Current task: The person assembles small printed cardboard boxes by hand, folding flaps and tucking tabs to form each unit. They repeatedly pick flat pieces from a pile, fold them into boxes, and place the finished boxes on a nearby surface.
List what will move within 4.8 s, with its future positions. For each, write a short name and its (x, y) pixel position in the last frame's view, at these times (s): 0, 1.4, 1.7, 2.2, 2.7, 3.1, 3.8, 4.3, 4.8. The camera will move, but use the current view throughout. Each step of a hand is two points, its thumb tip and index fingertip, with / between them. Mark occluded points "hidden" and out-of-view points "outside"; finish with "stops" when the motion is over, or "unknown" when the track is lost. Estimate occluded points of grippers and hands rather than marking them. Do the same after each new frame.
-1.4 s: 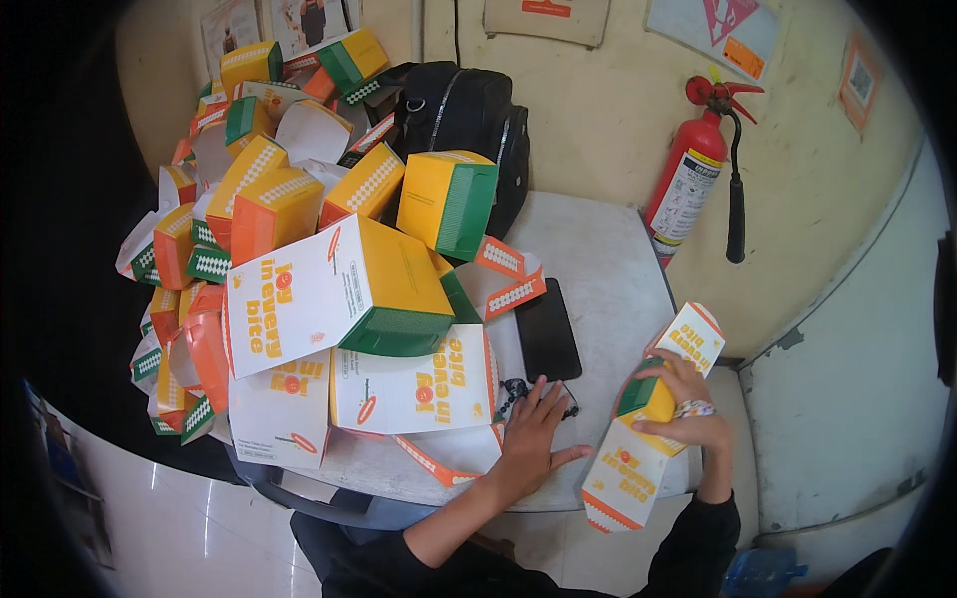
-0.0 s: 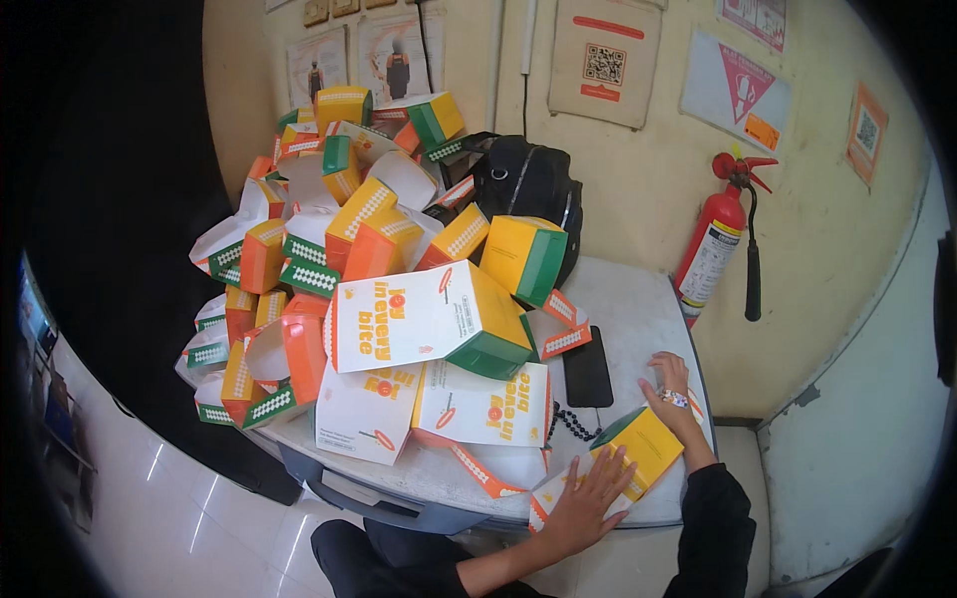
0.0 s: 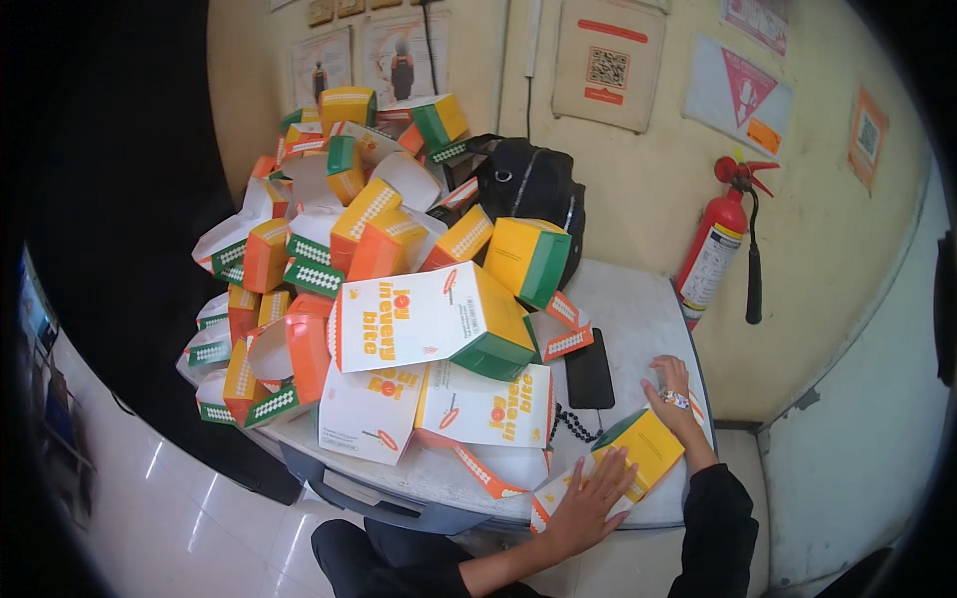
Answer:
printed cardboard burger box: (639, 448) (628, 449) (589, 470) (588, 474) hidden hidden hidden hidden hidden
printed cardboard burger box: (431, 320) (740, 387) (678, 424) (689, 441) (635, 471) (636, 472) (647, 487) (683, 450) (621, 513)
printed cardboard burger box: (369, 413) (369, 413) (369, 413) (369, 413) (369, 413) (369, 413) (369, 413) (355, 453) (723, 446)
left hand: (628, 511)/(634, 467) (629, 499)/(644, 447) (631, 502)/(637, 460) (642, 502)/(632, 423) (606, 433)/(616, 417) (619, 448)/(625, 419) (625, 492)/(649, 441) (629, 496)/(654, 450) (622, 490)/(651, 441)
right hand: (644, 385)/(651, 373) (771, 380)/(769, 330) (706, 429)/(705, 410) (718, 426)/(708, 415) (616, 450)/(621, 408) (626, 444)/(652, 406) (607, 436)/(614, 385) (373, 499)/(379, 480) (745, 459)/(740, 445)

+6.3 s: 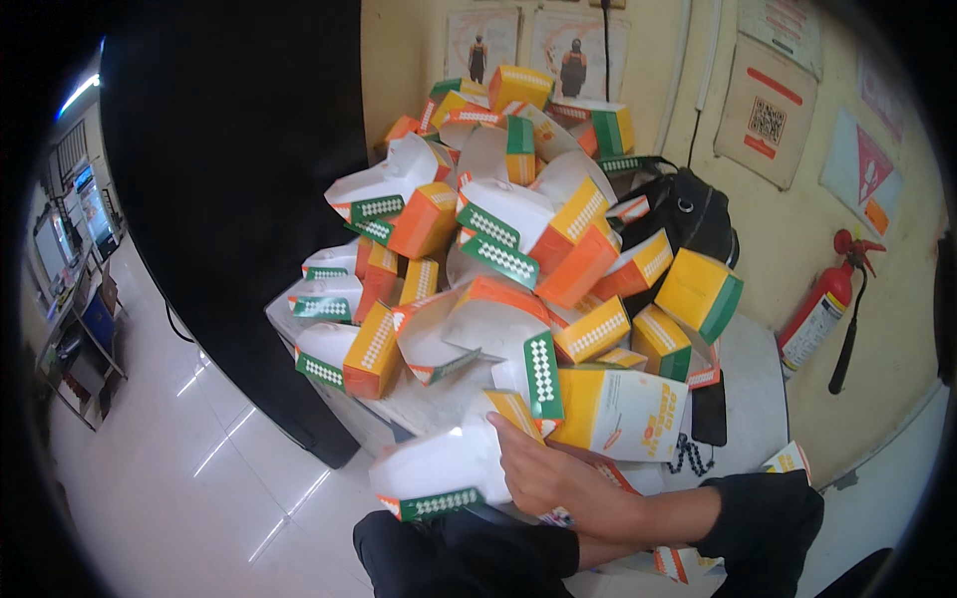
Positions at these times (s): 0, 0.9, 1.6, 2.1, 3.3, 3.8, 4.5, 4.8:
printed cardboard burger box: (685, 561) (680, 562) (664, 575) (695, 570) (695, 570) hidden hidden hidden
printed cardboard burger box: (456, 460) (754, 502) (761, 507) (752, 506) (739, 495) stops
left hand: (719, 538)/(751, 516) (719, 536)/(739, 505) (653, 559)/(664, 538) (678, 595)/(696, 556) (689, 524)/(715, 495) (686, 536)/(693, 498) (712, 536)/(744, 495) (715, 535)/(746, 494)
right hand: (519, 497)/(503, 463) (777, 420)/(758, 449) (771, 436)/(755, 448) (764, 429)/(746, 448) (744, 428)/(730, 444) (724, 435)/(732, 446) (676, 483)/(655, 478) (632, 429)/(605, 428)

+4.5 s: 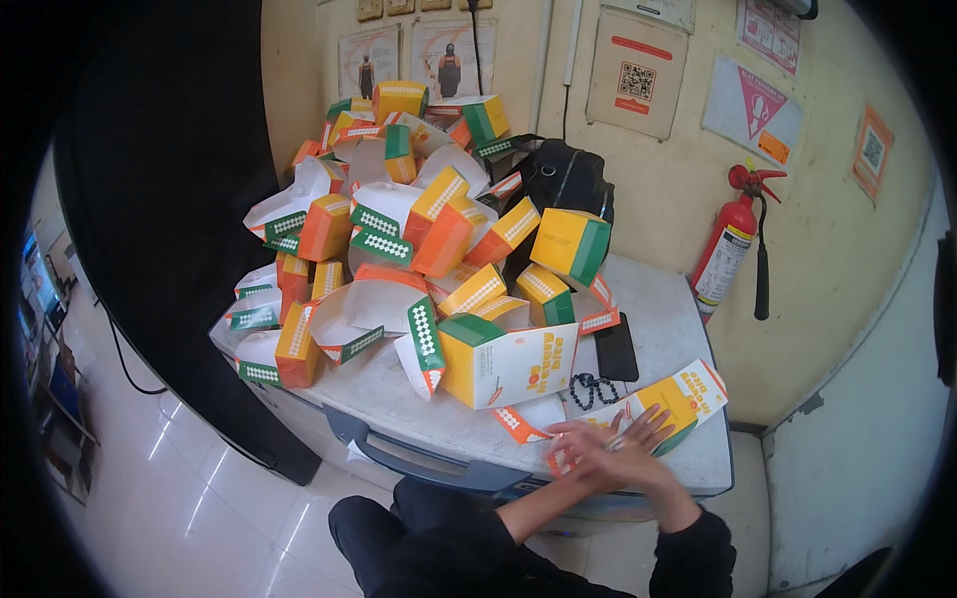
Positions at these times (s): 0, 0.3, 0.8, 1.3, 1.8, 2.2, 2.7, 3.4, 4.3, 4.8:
printed cardboard burger box: (658, 411) (660, 410) (662, 409) (659, 411) (596, 437) (585, 440) hidden hidden hidden hidden
printed cardboard burger box: (508, 360) (508, 360) (501, 331) (520, 341) (686, 392) (678, 395) (661, 412) (638, 419) (639, 418) (627, 445)
printed cardboard burger box: (531, 420) (531, 420) (531, 420) (531, 420) (531, 420) (531, 420) (531, 420) (524, 355) (585, 325) (624, 389)
left hand: (652, 469)/(672, 424) (656, 468)/(675, 423) (656, 466)/(676, 422) (658, 465)/(677, 422) (654, 468)/(658, 428) (654, 451)/(641, 396) (656, 453)/(667, 411) (520, 413)/(533, 379) (563, 358)/(559, 335) (617, 398)/(594, 385)
right hand: (582, 417)/(566, 417) (530, 374)/(511, 381) (532, 351)/(523, 351) (548, 354)/(545, 336) (715, 397)/(716, 387) (709, 405)/(707, 393) (711, 395)/(740, 378) (648, 375)/(660, 371) (662, 365)/(663, 378) (692, 361)/(664, 370)

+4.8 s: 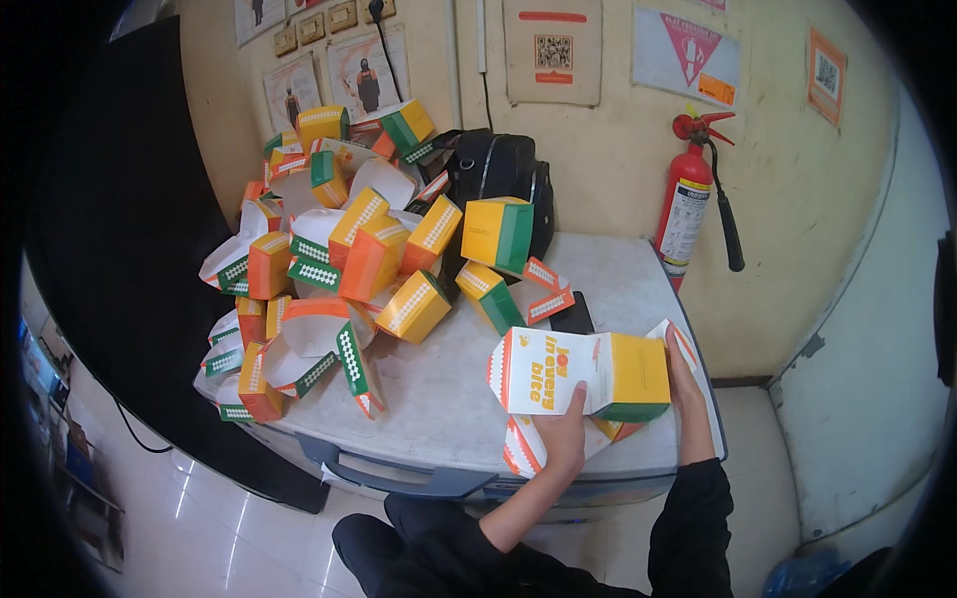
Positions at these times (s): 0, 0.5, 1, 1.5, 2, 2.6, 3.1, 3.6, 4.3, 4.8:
printed cardboard burger box: (606, 429) (555, 455) hidden hidden hidden hidden hidden hidden hidden hidden
printed cardboard burger box: (586, 374) (628, 390) (596, 398) (581, 400) (587, 403) (610, 394) (603, 395) (569, 399) (522, 408) (517, 411)
printed cardboard burger box: (496, 233) (496, 233) (496, 233) (496, 233) (496, 233) (496, 233) (496, 233) (497, 233) (613, 407) (614, 394)
left hand: (579, 384)/(556, 374) (629, 433)/(602, 409) (569, 453)/(513, 421) (519, 378)/(508, 351) (563, 401)/(565, 366) unknown
right hand: (662, 330)/(635, 344) (645, 334)/(627, 351) (595, 348)/(618, 359) (585, 353)/(604, 354) (588, 355)/(602, 362) (625, 347)/(643, 349) (635, 352)/(641, 341) (526, 237)/(544, 225) (579, 326)/(586, 328) (688, 387)/(649, 402)

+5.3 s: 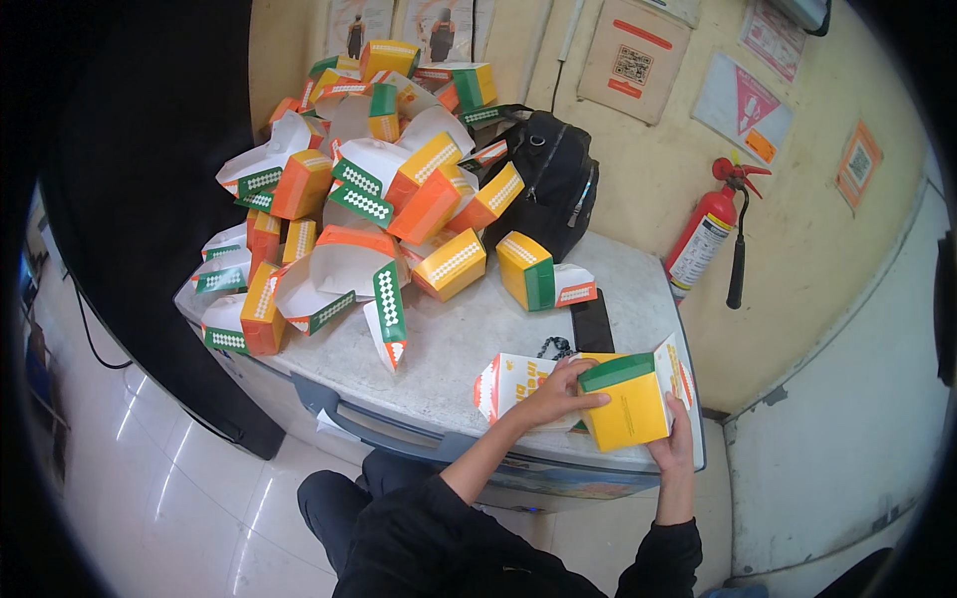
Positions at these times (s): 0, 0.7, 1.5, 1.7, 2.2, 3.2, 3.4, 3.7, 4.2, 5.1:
printed cardboard burger box: (628, 399) (619, 390) (607, 388) (604, 389) (602, 391) (594, 392) (587, 407) (638, 396) (663, 392) hidden
printed cardboard burger box: (541, 274) (541, 274) (541, 274) (541, 274) (541, 274) (621, 229) (663, 305) (591, 376) (612, 381) (618, 386)
left hand: (607, 396)/(605, 366) (610, 405)/(591, 341) (604, 402)/(591, 348) (600, 403)/(590, 349) (592, 403)/(586, 349) (590, 260)/(579, 236) (613, 320)/(590, 284) (553, 385)/(531, 373) (555, 396)/(490, 369) (388, 356)/(339, 322)
right hand: (668, 394)/(653, 383) (650, 402)/(659, 397) (629, 354)/(624, 364) (627, 354)/(631, 362) (638, 363)/(634, 343) (610, 377)/(605, 356) (606, 379)/(605, 359) (607, 378)/(607, 358) (614, 391)/(610, 350) (612, 391)/(603, 365)

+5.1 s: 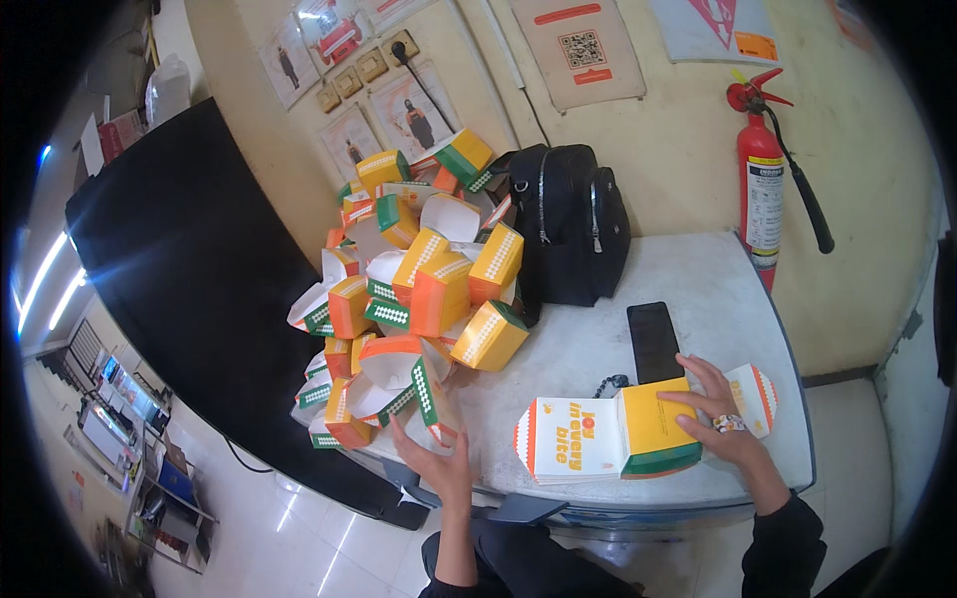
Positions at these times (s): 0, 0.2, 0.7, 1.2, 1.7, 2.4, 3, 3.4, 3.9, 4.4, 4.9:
printed cardboard burger box: (640, 431) (635, 433) (616, 442) (616, 442) (616, 442) (573, 438) hidden hidden hidden hidden hidden
printed cardboard burger box: (407, 377) (405, 375) (437, 393) (491, 386) (620, 331) (702, 385) (675, 411) (671, 412) (658, 416) (661, 418) (645, 425)
left hand: (452, 432)/(393, 415) (451, 430)/(414, 405) (443, 452)/(439, 425) (534, 457)/(552, 429) (570, 431)/(562, 392) (620, 436)/(620, 405) (619, 433)/(636, 384) (620, 434)/(634, 383) (623, 430)/(637, 378) (625, 428)/(635, 393) (433, 442)/(383, 409)
right hand: (679, 421)/(665, 394) (672, 432)/(655, 415) (593, 429)/(585, 358) (556, 438)/(535, 378) (593, 360)/(596, 349) (735, 387)/(740, 370) (733, 405)/(748, 385) (718, 360)/(727, 363) (700, 368)/(700, 329) (593, 361)/(582, 325) (587, 365)/(581, 360)

